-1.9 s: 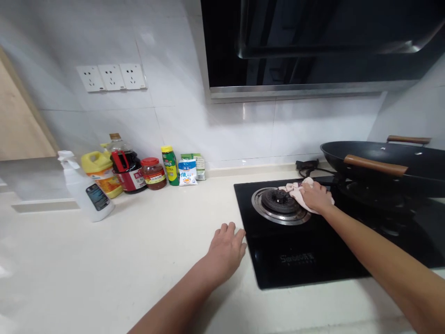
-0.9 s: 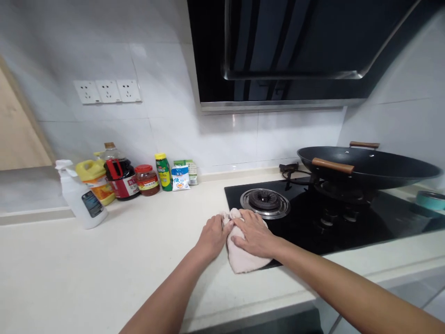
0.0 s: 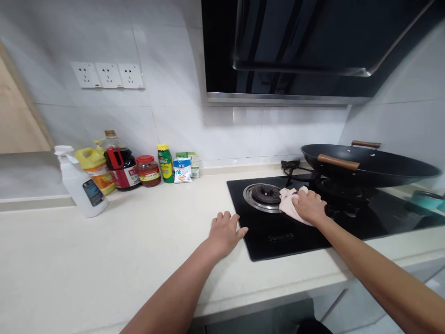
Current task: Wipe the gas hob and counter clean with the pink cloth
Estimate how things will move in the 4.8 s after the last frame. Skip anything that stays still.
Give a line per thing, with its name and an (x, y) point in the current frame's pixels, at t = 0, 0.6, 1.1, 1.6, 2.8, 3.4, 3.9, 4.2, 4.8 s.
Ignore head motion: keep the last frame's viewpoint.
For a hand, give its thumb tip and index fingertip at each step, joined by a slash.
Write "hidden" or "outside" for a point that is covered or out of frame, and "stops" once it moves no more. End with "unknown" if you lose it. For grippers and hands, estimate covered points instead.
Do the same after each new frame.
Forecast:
pink cloth: (294, 205) (259, 241) (279, 218) (306, 241) (372, 258) (305, 276) (256, 278) (290, 275) (274, 256)
left hand: (245, 227)/(239, 220) (238, 219)/(238, 217) (247, 229)/(240, 219) (249, 231)/(240, 219) (242, 226)/(240, 218) (242, 226)/(240, 218) (242, 228)/(239, 218) (243, 228)/(240, 219) (237, 228)/(241, 221)
right hand: (296, 198)/(300, 197) (253, 229)/(250, 222) (278, 210)/(278, 204) (308, 232)/(306, 225) (375, 242)/(375, 235) (306, 276)/(303, 253) (271, 313)/(257, 276) (299, 286)/(286, 252) (258, 232)/(256, 219)

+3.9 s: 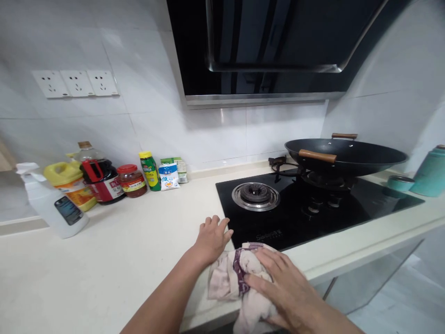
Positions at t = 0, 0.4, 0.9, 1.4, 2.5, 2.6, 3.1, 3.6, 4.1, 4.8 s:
pink cloth: (245, 281) (277, 274) (263, 256) (243, 231) (227, 215) (225, 211) (220, 197) (232, 223) (263, 265) (219, 210)
left hand: (230, 231)/(228, 221) (231, 230)/(228, 221) (225, 231)/(229, 223) (218, 230)/(221, 212) (236, 233)/(232, 225) (238, 235)/(232, 225) (239, 237)/(232, 227) (222, 218)/(223, 220) (231, 221)/(232, 224) (239, 234)/(232, 219)
right hand: (261, 315)/(244, 280) (286, 284)/(272, 251) (246, 234)/(244, 221) (228, 216)/(229, 205) (217, 202)/(217, 195) (216, 199)/(216, 193) (214, 188)/(216, 182) (222, 213)/(223, 205) (253, 246)/(247, 234) (212, 201)/(213, 195)

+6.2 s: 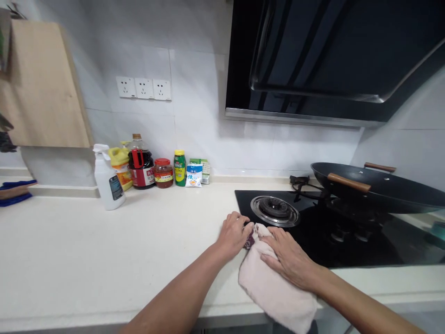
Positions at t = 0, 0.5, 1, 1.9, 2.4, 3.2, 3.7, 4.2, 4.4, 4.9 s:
pink cloth: (271, 280) (260, 240) (272, 247) (268, 256) (213, 223) (233, 236) (233, 235) (240, 222) (234, 226) (237, 228)
left hand: (251, 224)/(251, 223) (253, 230)/(252, 224) (257, 233)/(255, 225) (269, 260)/(262, 228) (217, 218)/(212, 209) (244, 231)/(238, 218) (237, 239)/(234, 218) (235, 212)/(226, 196) (225, 221)/(222, 205) (242, 226)/(238, 214)
right hand: (264, 256)/(260, 244) (256, 223)/(256, 216) (262, 228)/(258, 209) (270, 209)/(267, 202) (271, 211)/(267, 210) (268, 213)/(264, 214) (268, 214)/(263, 215) (269, 214)/(264, 216) (269, 214)/(264, 215) (267, 219)/(262, 220)

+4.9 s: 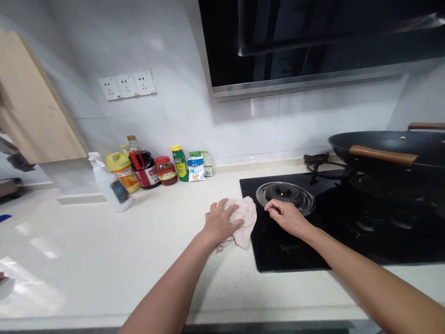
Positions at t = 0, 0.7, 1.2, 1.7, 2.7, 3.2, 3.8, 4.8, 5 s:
pink cloth: (238, 223) (235, 222) (233, 217) (229, 207) (236, 230) (228, 249) (229, 253) (242, 228) (253, 212)
left hand: (242, 220)/(239, 207) (238, 219)/(234, 211) (235, 216)/(232, 206) (232, 205)/(226, 196) (240, 214)/(237, 208) (220, 210)/(227, 201) (228, 210)/(228, 211) (229, 205)/(228, 204) (231, 206)/(231, 206)
right hand: (271, 211)/(266, 212) (269, 212)/(264, 214) (271, 212)/(265, 214) (267, 214)/(260, 216) (257, 217)/(253, 213) (225, 249)/(225, 223) (234, 242)/(226, 230) (240, 233)/(230, 215) (252, 208)/(247, 196)

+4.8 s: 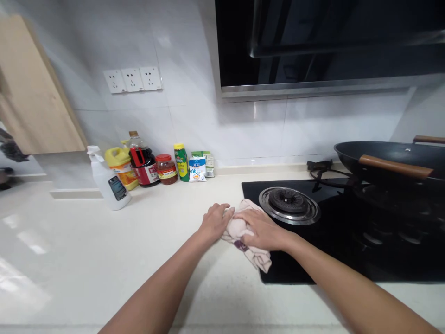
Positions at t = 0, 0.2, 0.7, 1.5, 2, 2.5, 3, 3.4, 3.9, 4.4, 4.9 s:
pink cloth: (246, 234) (257, 218) (244, 270) (252, 244) (260, 221) (245, 281) (251, 242) (254, 220) (254, 230) (223, 211) (216, 208)
left hand: (232, 209)/(231, 208) (235, 210)/(234, 210) (232, 206)/(234, 212) (234, 208)/(235, 216) (236, 210)/(236, 217) (236, 212)/(235, 218) (236, 212)/(235, 217) (242, 218)/(233, 200) (258, 246)/(255, 212) (222, 214)/(221, 205) (223, 213)/(215, 202)
right hand: (244, 239)/(234, 219) (256, 213)/(250, 201) (256, 283)/(235, 261) (251, 246)/(241, 228) (260, 215)/(256, 205) (254, 290)/(228, 268) (254, 233)/(241, 223) (255, 211)/(255, 202) (253, 204)/(251, 211) (254, 205)/(254, 210) (253, 209)/(252, 212)

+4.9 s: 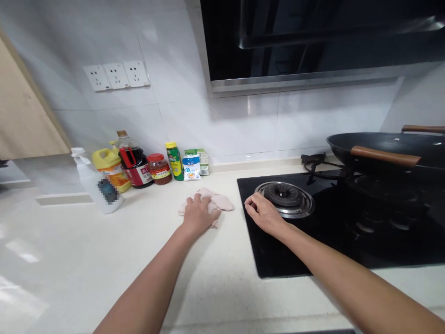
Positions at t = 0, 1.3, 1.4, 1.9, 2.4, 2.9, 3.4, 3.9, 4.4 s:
pink cloth: (211, 206) (237, 229) (238, 230) (238, 231) (238, 230) (238, 230) (238, 230) (237, 229) (235, 241)
left hand: (217, 211)/(210, 200) (243, 228)/(236, 213) (244, 230)/(237, 214) (245, 232)/(241, 214) (246, 232)/(241, 214) (245, 232)/(241, 215) (245, 232)/(240, 216) (245, 230)/(240, 215) (248, 246)/(239, 228)
right hand: (248, 206)/(247, 208) (245, 208)/(245, 212) (245, 208)/(245, 212) (244, 210)/(244, 213) (244, 211)/(243, 214) (243, 211)/(243, 215) (243, 212)/(243, 215) (243, 210)/(243, 214) (244, 220)/(245, 217)

